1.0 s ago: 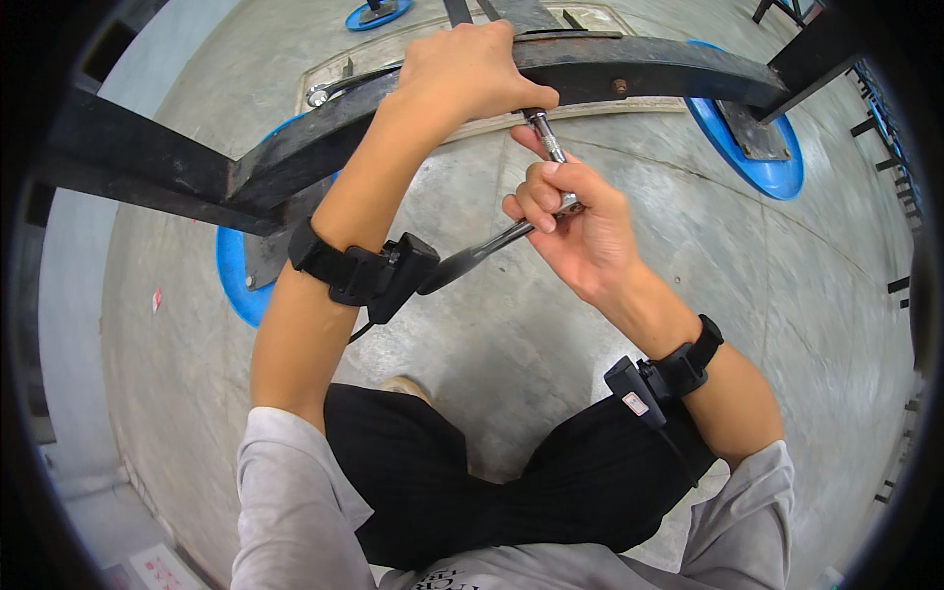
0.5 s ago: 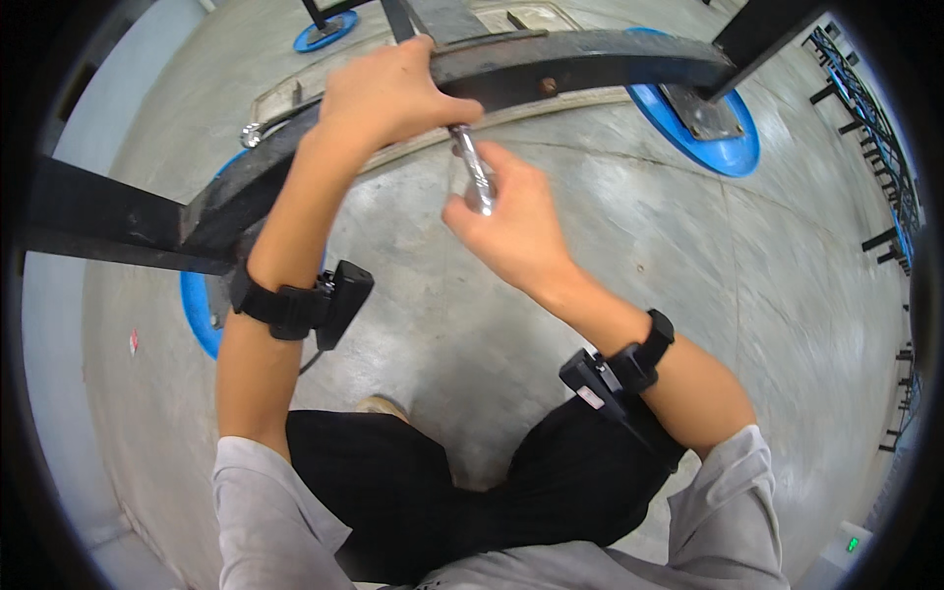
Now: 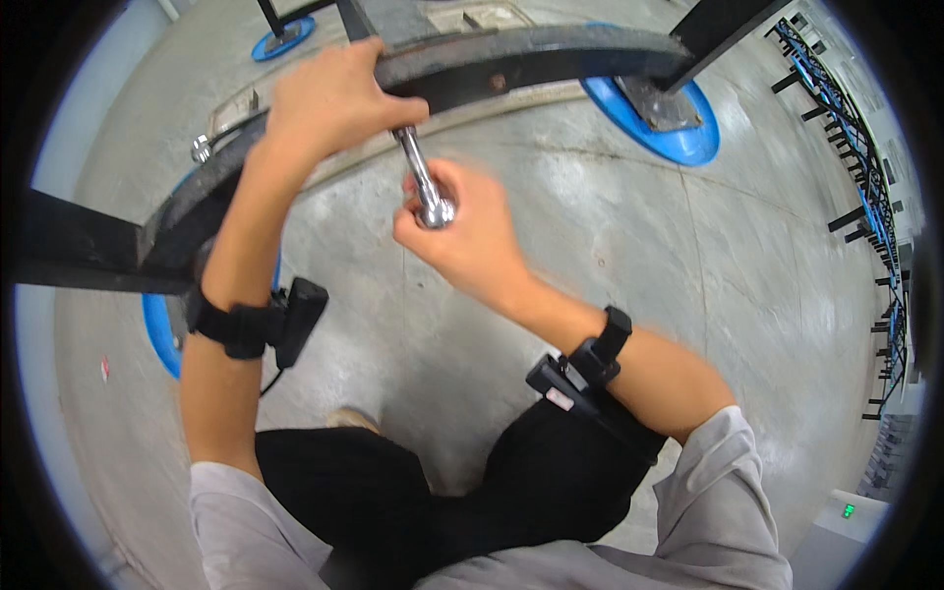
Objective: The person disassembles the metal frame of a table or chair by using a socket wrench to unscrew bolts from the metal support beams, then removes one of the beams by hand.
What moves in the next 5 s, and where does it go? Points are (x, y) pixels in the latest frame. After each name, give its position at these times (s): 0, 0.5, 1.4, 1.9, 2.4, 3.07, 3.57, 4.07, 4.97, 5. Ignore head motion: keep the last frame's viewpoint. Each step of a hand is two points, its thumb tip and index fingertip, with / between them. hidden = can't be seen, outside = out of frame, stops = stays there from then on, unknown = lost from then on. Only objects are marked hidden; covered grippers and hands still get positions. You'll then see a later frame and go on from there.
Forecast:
chrome ratchet socket wrench with black grip: (434, 209) (430, 211) (437, 207) (450, 206) (435, 203) (433, 214) (452, 198) (436, 219) (467, 202) (467, 202)
left hand: (409, 109)/(374, 59) (404, 115)/(373, 68) (402, 116)/(368, 73) (410, 114)/(372, 69) (399, 114)/(368, 63) (406, 109)/(366, 57) (433, 113)/(379, 68) (411, 113)/(375, 68) stops
right hand: (405, 219)/(414, 194) (402, 214)/(405, 196) (401, 222)/(398, 202) (416, 212)/(412, 201) (405, 217)/(412, 205) (416, 192)/(403, 175) (416, 205)/(417, 189) (424, 193)/(403, 169) (419, 215)/(431, 197) (417, 215)/(428, 199)

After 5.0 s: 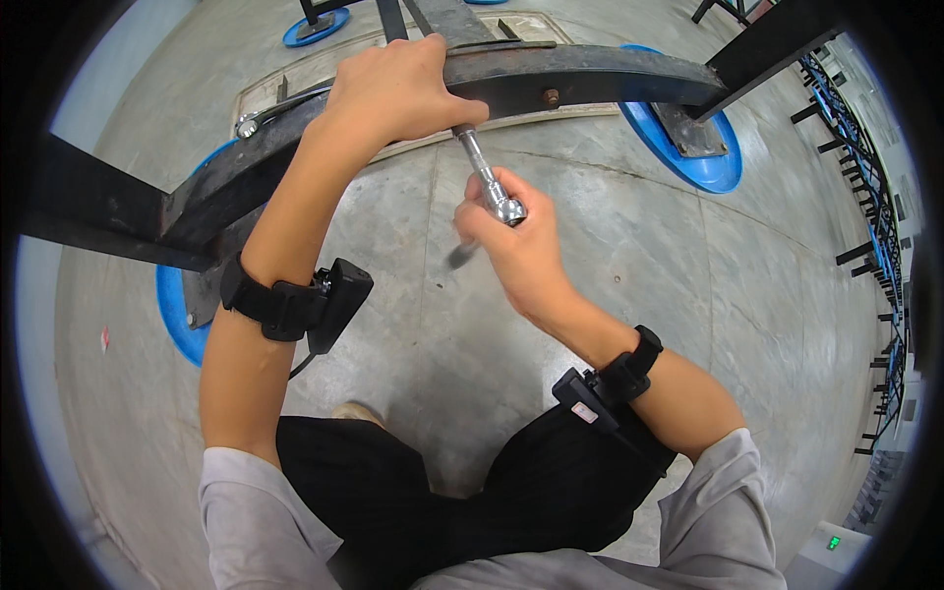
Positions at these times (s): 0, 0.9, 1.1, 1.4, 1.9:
chrome ratchet socket wrench with black grip: (507, 211) (507, 208) (485, 233) (495, 207) (478, 227)
right hand: (458, 219)/(469, 204) (465, 219)/(463, 205) (471, 209)/(461, 185) (463, 211)/(461, 197) (465, 205)/(454, 185)

